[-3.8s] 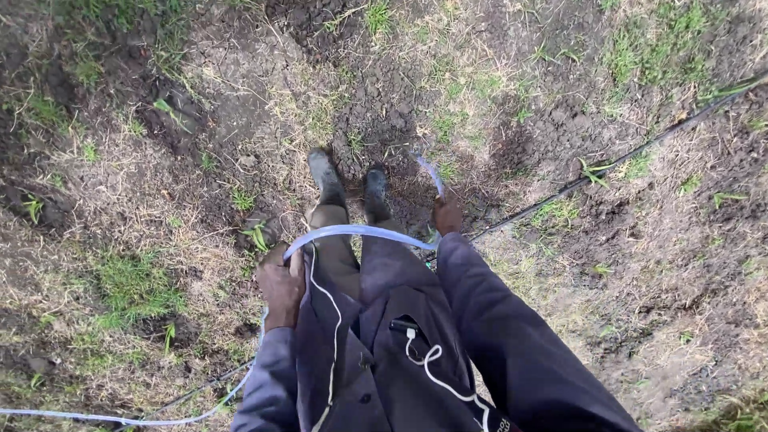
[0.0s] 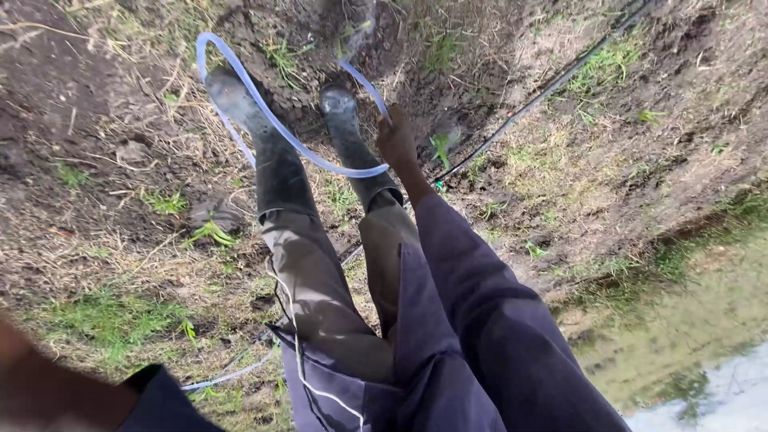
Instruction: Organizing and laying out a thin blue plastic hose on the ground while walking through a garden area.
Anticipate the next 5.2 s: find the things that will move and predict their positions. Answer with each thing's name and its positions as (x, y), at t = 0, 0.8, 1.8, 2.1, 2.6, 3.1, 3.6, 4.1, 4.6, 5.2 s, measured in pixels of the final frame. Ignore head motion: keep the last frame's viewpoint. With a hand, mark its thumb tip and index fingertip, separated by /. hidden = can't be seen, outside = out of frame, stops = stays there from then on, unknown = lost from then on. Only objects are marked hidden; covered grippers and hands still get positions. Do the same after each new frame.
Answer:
thin blue plastic hose: (306, 152) (348, 202) (374, 208) (377, 214) (373, 233) (380, 231) (384, 201) (391, 205) (385, 187) (357, 192)
left hand: (84, 117)/(29, 84) (303, 259)/(290, 263) (332, 254)/(327, 253) (332, 254)/(332, 251) (338, 242)/(326, 252) (340, 240)/(326, 252) (340, 247)/(327, 245) (339, 243)/(329, 253) (335, 245)/(326, 252) (296, 239)/(289, 255)
right hand: (382, 117)/(383, 117) (405, 73)/(398, 84) (380, 58)/(381, 62) (372, 68)/(372, 78) (359, 104)/(364, 99) (368, 112)/(372, 107) (414, 81)/(416, 86) (419, 90)/(418, 95) (409, 49)/(410, 54) (368, 36)/(373, 45)

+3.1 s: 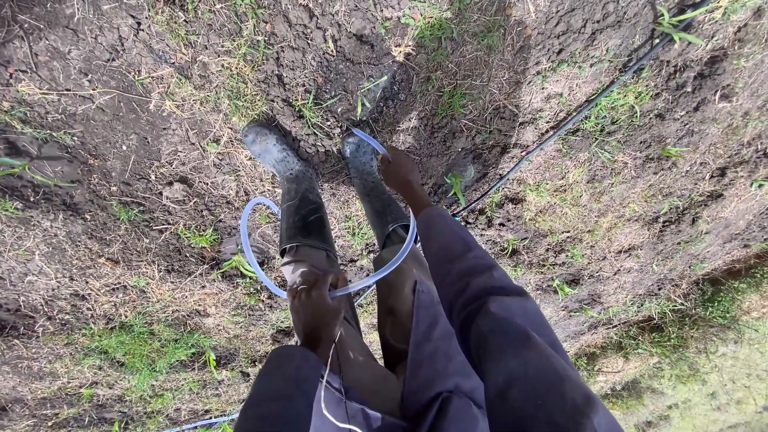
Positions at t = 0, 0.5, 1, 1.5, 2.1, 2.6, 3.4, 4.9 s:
thin blue plastic hose: (389, 266) (393, 238) (400, 242) (393, 225) (365, 230) (331, 214) (258, 146) (147, 118)
left hand: (348, 275)/(335, 286) (349, 282)/(337, 279) (348, 278)/(338, 288) (344, 280)/(335, 286) (307, 273)/(300, 288) (266, 256)/(264, 277) (203, 209)/(210, 228) (45, 166)/(48, 185)
right hand: (380, 156)/(385, 152) (422, 129)/(425, 132) (427, 136)/(426, 140) (415, 102)/(417, 106) (378, 92)/(383, 99) (304, 46)/(310, 39) outside outside

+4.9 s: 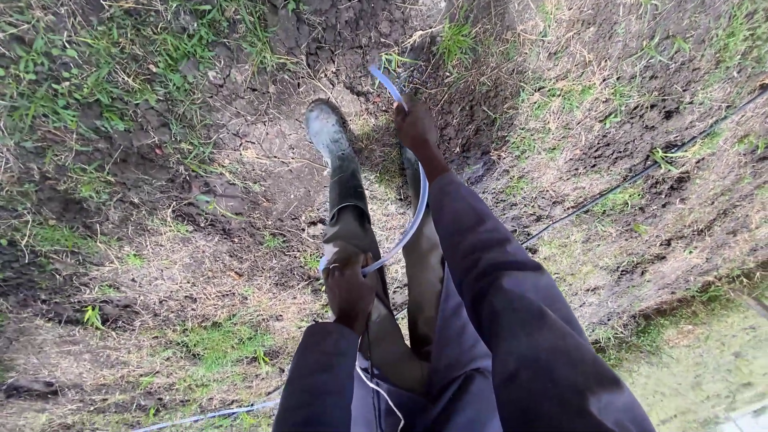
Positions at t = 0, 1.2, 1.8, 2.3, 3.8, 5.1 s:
thin blue plastic hose: (413, 226) (404, 214) (420, 222) (418, 211) (416, 223) (417, 218)
left hand: (369, 255)/(365, 264) (369, 250)/(365, 263) (385, 255)/(379, 265) (389, 257)/(384, 256) (388, 248)/(383, 261) (386, 247)/(381, 259)
right hand: (394, 102)/(398, 109) (396, 86)/(393, 86) (407, 105)/(408, 101) (429, 92)/(427, 87) (394, 119)/(393, 117) (428, 118)/(427, 118)

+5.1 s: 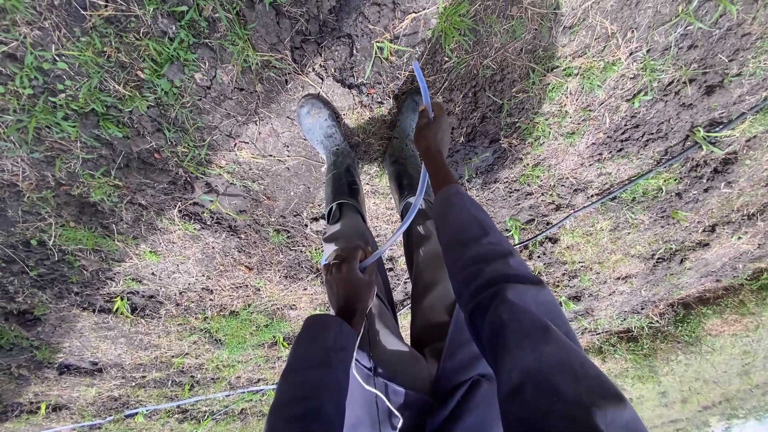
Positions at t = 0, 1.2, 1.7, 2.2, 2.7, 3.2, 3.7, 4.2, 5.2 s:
thin blue plastic hose: (408, 217) (403, 211) (398, 201) (399, 213) (412, 234) (415, 245) (414, 240) (418, 235) (431, 220)
left hand: (372, 250)/(367, 263) (372, 252)/(368, 264) (368, 252)/(364, 265) (375, 257)/(368, 260) (379, 255)/(372, 265) (397, 254)/(388, 256) (400, 248)/(392, 246) (396, 240)/(388, 240) (402, 239)/(397, 236)
right hand: (422, 108)/(421, 108) (400, 105)/(398, 100) (427, 89)/(422, 86) (382, 95)/(376, 90) (453, 154)/(451, 153) (462, 196)/(456, 197) (458, 192)/(451, 192) (463, 189)/(455, 190) (484, 172)/(478, 173)

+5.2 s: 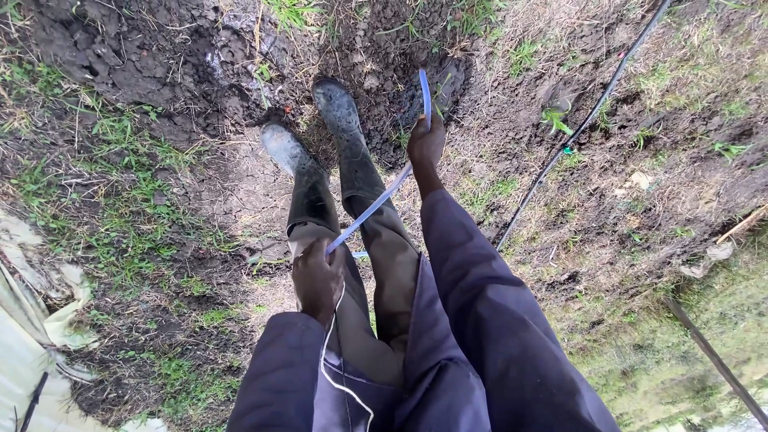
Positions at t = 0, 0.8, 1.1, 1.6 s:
thin blue plastic hose: (374, 206) (377, 201) (384, 210) (386, 224)
right hand: (417, 119)/(417, 121) (426, 111)/(424, 110) (457, 130)/(453, 133) (455, 175)/(451, 178)

